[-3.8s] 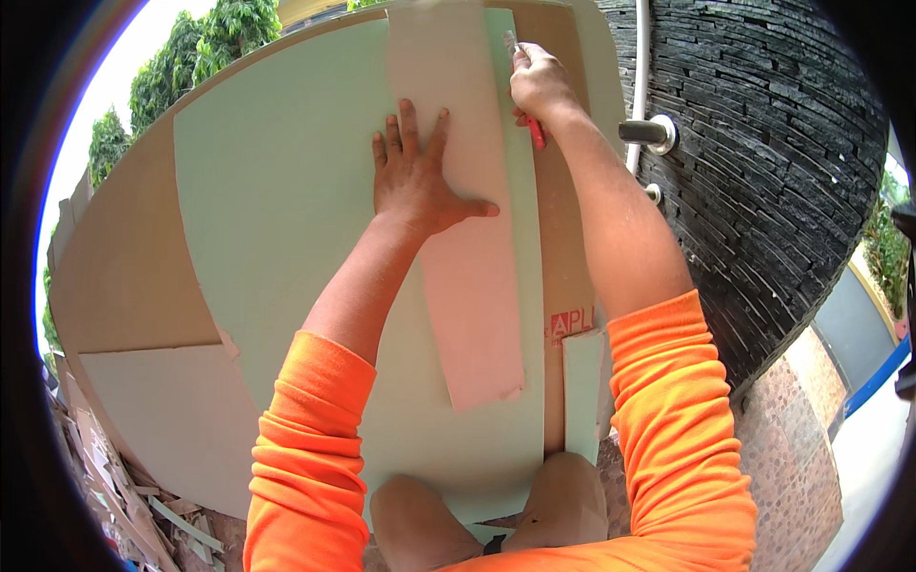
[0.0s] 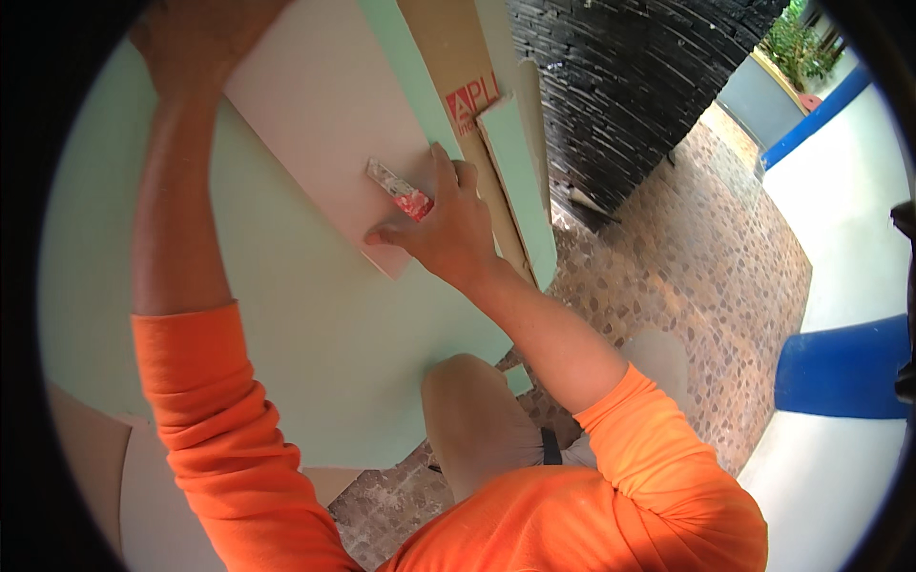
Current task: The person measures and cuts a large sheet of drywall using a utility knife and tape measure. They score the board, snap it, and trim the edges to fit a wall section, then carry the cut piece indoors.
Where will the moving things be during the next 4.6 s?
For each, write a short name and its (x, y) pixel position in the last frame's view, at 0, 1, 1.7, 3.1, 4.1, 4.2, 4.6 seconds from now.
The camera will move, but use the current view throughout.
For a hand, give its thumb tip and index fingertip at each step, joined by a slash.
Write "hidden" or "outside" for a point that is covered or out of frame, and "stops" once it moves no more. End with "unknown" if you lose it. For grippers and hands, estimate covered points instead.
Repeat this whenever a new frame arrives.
red utility knife: (411, 202) (519, 272) (561, 344) (494, 392) (482, 375) (485, 373) (490, 370)
white and brown drywall strip: (322, 114) (440, 103) (490, 377) (408, 308) (384, 288) (387, 287) (404, 284)
right hand: (382, 242)/(444, 151) (489, 278)/(496, 245) (545, 309)/(548, 297) (498, 354)/(488, 360) (479, 363)/(489, 351) (488, 353)/(491, 349) (502, 337)/(494, 342)

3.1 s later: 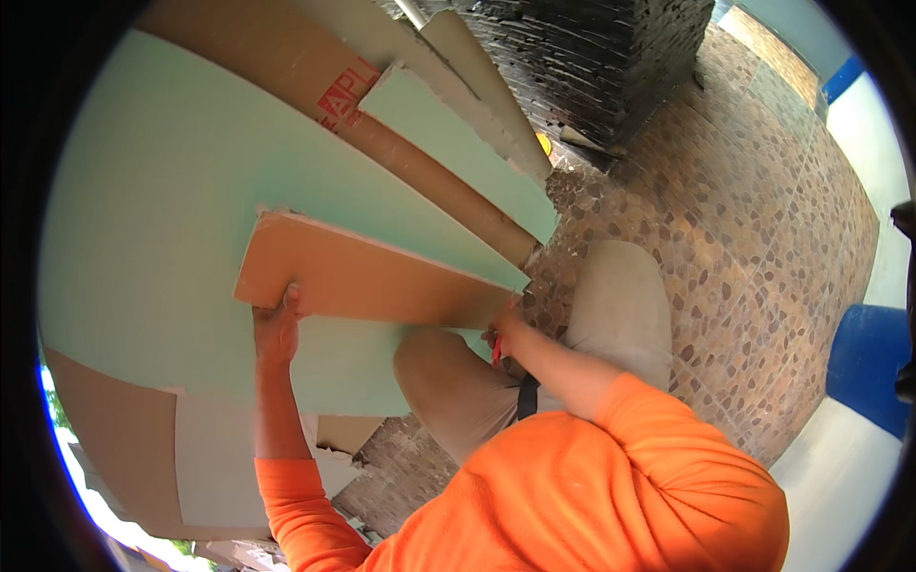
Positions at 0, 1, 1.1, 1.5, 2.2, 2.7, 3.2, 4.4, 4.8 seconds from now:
red utility knife: (495, 347) (500, 327) (501, 325) (503, 323) (502, 329) (505, 333) (504, 336) stops
white and brown drywall strip: (375, 279) (369, 259) (370, 257) (375, 256) (379, 257) (382, 261) (372, 262) (377, 262) (363, 273)
left hand: (290, 284)/(286, 261) (290, 249)/(275, 282) (285, 251)/(267, 282) (304, 210)/(266, 166) (300, 203)/(269, 170) (291, 204)/(262, 175) (286, 204)/(260, 171) (290, 206)/(262, 175) (271, 219)/(245, 188)
right hand: (498, 310)/(491, 315) (497, 315)/(509, 302) (504, 305)/(509, 300) (513, 289)/(508, 294) (511, 298)/(506, 300) (507, 301)/(504, 305) (502, 303)/(501, 309) (513, 296)/(516, 301) (501, 307)/(502, 316)

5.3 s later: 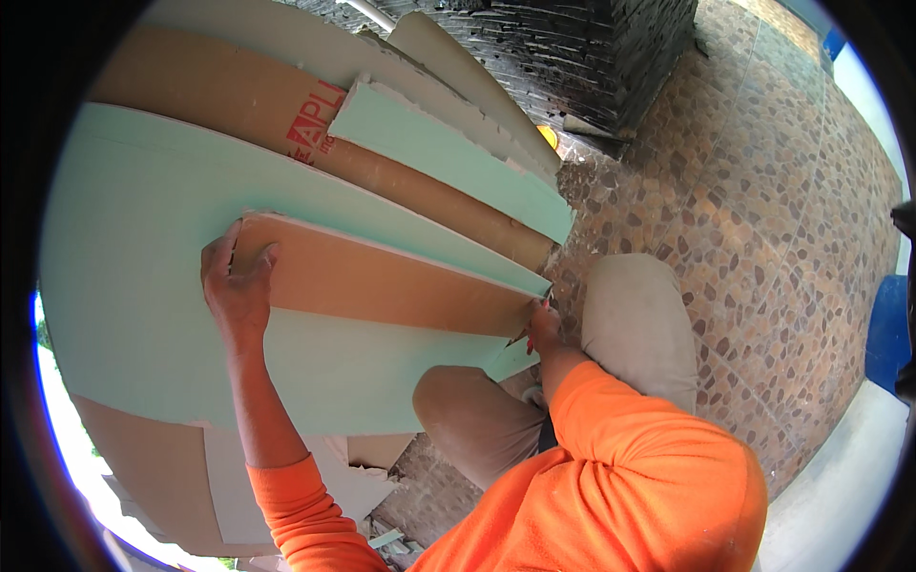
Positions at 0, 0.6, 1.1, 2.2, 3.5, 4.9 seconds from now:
red utility knife: (528, 340) (524, 340) (527, 339) (527, 341) (525, 346) (550, 330)
left hand: (269, 250)/(242, 220) (275, 235)/(249, 207) (279, 237)/(258, 204) (285, 238)/(252, 200) (319, 253)/(250, 205) (426, 295)/(365, 260)

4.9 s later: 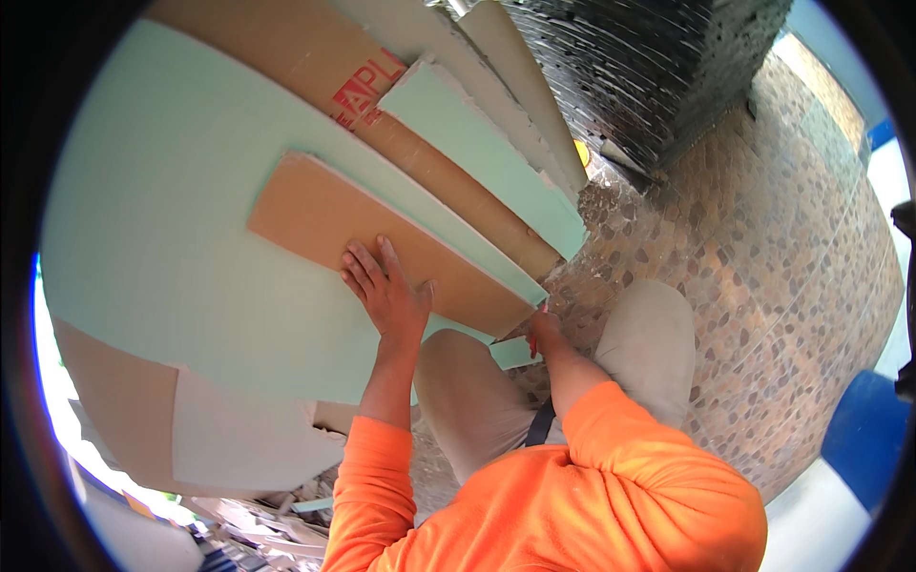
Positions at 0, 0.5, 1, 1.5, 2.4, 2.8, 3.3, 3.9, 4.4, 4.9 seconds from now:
red utility knife: (535, 337) (551, 326) (547, 321) (545, 322) (546, 314) (532, 295) (478, 250) (362, 166) (365, 174) (464, 245)
white and brown drywall strip: (389, 250) (379, 244) hidden hidden (373, 241) (381, 237) stops
left hand: (430, 283)/(380, 237) (433, 284)/(399, 237) unknown
right hand: (531, 314)/(530, 321) (548, 307)/(543, 314) (548, 309)/(541, 309) (548, 312)/(541, 312) (540, 301)/(536, 300) (520, 284)/(516, 283) (457, 228)/(444, 232) (371, 191)/(363, 145) (376, 201)/(365, 156) (469, 264)/(459, 226)

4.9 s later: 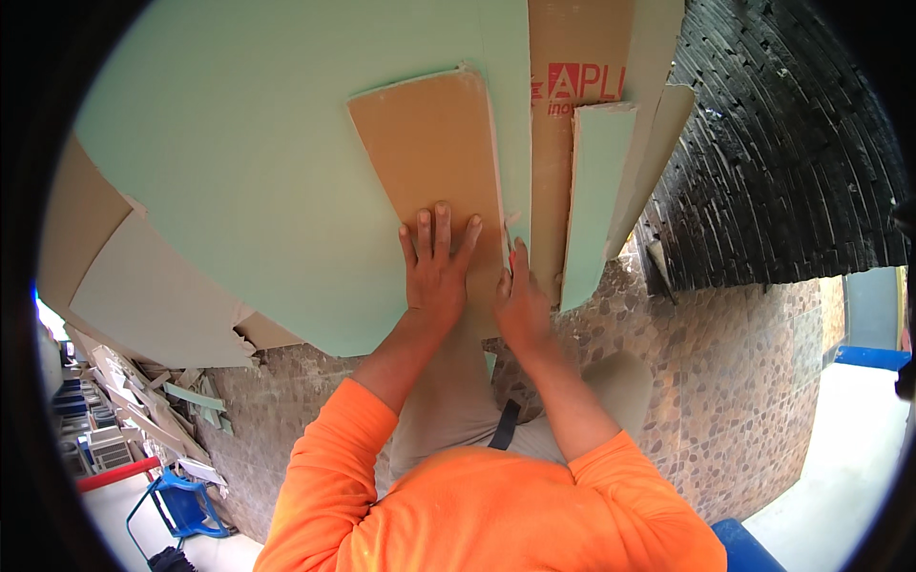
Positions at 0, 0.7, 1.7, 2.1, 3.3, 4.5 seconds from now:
red utility knife: (511, 259) (521, 268) (515, 375) (519, 353) (523, 315) (559, 335)
white and brown drywall strip: (438, 200) (437, 192) (436, 191) (436, 191) (438, 192) (461, 249)
left hand: (452, 262)/(474, 220) (458, 269)/(470, 216) (460, 268)/(473, 214) (459, 270)/(471, 216) (457, 262)/(473, 212) (454, 191)/(346, 91)
right hand: (503, 277)/(519, 240) (514, 287)/(532, 256) (517, 355)/(525, 337) (518, 338)/(516, 343) (515, 287)/(519, 298) (562, 304)/(561, 298)

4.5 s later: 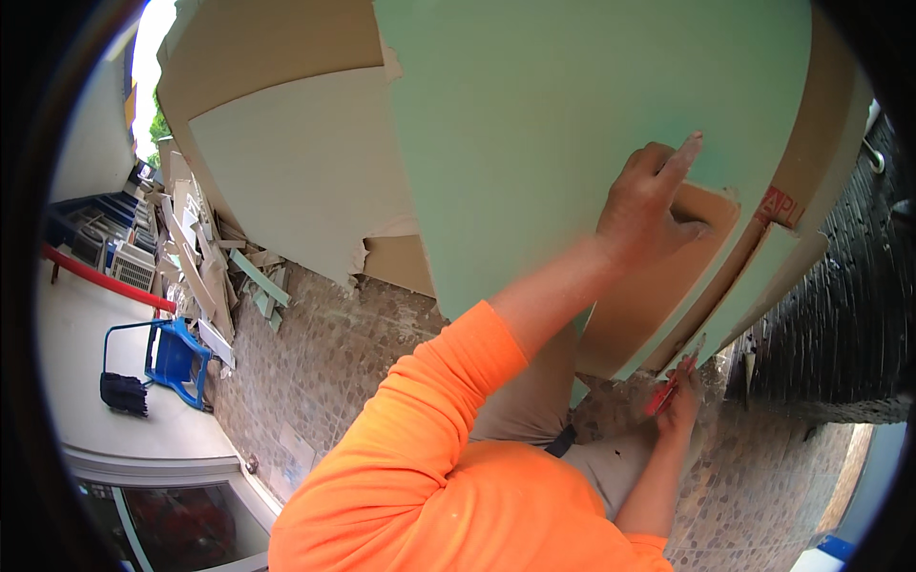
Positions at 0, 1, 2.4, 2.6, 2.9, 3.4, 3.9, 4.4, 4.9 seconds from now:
red utility knife: (668, 388) (681, 386) (705, 299) (704, 296) (661, 256) (374, 165) (384, 175) (390, 179) (496, 147)
white and brown drywall strip: (651, 279) (321, 178) (383, 200) stops
large green drywall sheet: (572, 143) (572, 143) (572, 143) (572, 143) (572, 143) (595, 114) (596, 120) (588, 88) (628, 59)
left hand: (701, 233)/(694, 132) (257, 108)/(282, 105) (424, 70)/(380, 70) (565, 164)/(543, 106) (670, 276)/(662, 241) (381, 140)/(382, 151) (387, 148)/(395, 160) (394, 152)/(394, 162) (512, 126)/(530, 104)
right hand: (684, 363)/(682, 359) (700, 337)/(699, 334) (715, 258)/(704, 279) (719, 267)/(703, 272) (685, 241)/(688, 228) (774, 174)/(745, 196) (787, 185)/(754, 193) (746, 172)/(716, 161) (750, 183)/(755, 177)

